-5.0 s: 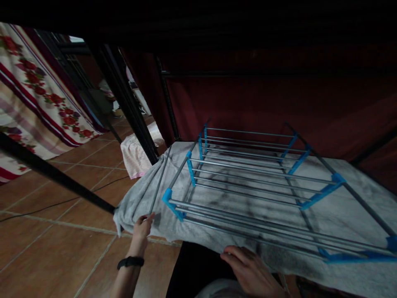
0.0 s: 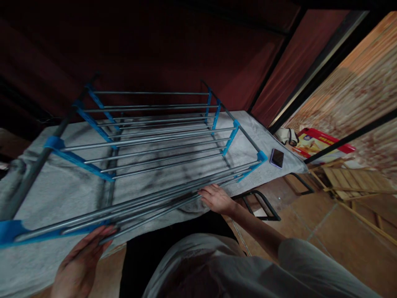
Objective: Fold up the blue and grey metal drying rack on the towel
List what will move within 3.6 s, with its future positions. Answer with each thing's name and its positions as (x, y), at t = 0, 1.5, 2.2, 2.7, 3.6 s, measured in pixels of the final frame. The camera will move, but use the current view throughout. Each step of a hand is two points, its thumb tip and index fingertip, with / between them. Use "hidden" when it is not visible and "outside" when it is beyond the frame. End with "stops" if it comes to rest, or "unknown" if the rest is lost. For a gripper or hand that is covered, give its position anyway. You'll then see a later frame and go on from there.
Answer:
grey metal rod: (163, 211) (170, 204) (176, 237) (176, 237) (159, 237)
blue and grey metal drying rack: (164, 149) (170, 158) (177, 156) (179, 154) (180, 156)
left hand: (103, 239)/(102, 229) (53, 230)/(80, 230) (82, 216)/(105, 213) (135, 249)/(140, 240) (176, 235)/(178, 228)
right hand: (201, 201)/(197, 196) (194, 193)/(189, 195) (192, 197)/(186, 195) (191, 204)/(184, 203) (191, 198)/(185, 195)

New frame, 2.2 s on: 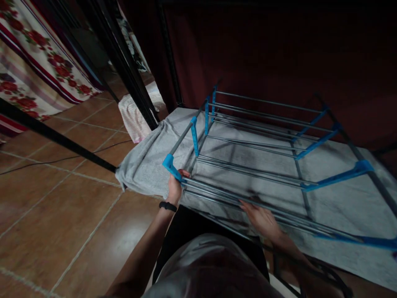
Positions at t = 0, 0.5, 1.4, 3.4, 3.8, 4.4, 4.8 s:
grey metal rod: (233, 233) (233, 233) (213, 221) hidden (175, 156) stops
grey metal rod: hidden hidden hidden (244, 224) (225, 177) (235, 223) (251, 215)
left hand: (178, 169)/(187, 175) (190, 212)/(194, 209) (218, 228)/(222, 223) unknown
right hand: (245, 208)/(239, 201) (241, 213)/(234, 206) (244, 207)/(238, 201) (233, 225)/(234, 219) (243, 192)/(242, 189) (238, 228)/(233, 224) (248, 215)/(242, 207)

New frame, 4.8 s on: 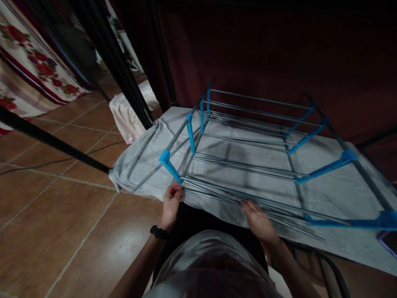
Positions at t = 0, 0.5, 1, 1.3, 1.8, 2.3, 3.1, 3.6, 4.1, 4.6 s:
grey metal rod: (248, 209) (245, 204) (244, 203) (243, 201) (241, 201) (239, 195) (242, 196) (249, 195) (251, 195) (252, 194)
blue and grey metal drying rack: (248, 161) (248, 160) (248, 160) (248, 160) (246, 159) (245, 151) (238, 150) (250, 160) stops
left hand: (181, 189)/(179, 186) (181, 186)/(181, 181) (177, 184)/(178, 184) (177, 184)/(177, 183) (178, 185)/(178, 183) (180, 187)/(176, 180) (179, 188)/(173, 183) (180, 178)/(176, 171) (179, 174)/(174, 165) (179, 174)/(176, 167)
right hand: (246, 210)/(239, 203) (240, 205)/(232, 198) (237, 204)/(230, 197) (236, 203)/(230, 196) (237, 203)/(229, 196) (241, 192)/(233, 186) (236, 194)/(230, 186) (236, 191)/(228, 189) (237, 190)/(229, 187) (238, 189)/(231, 185)

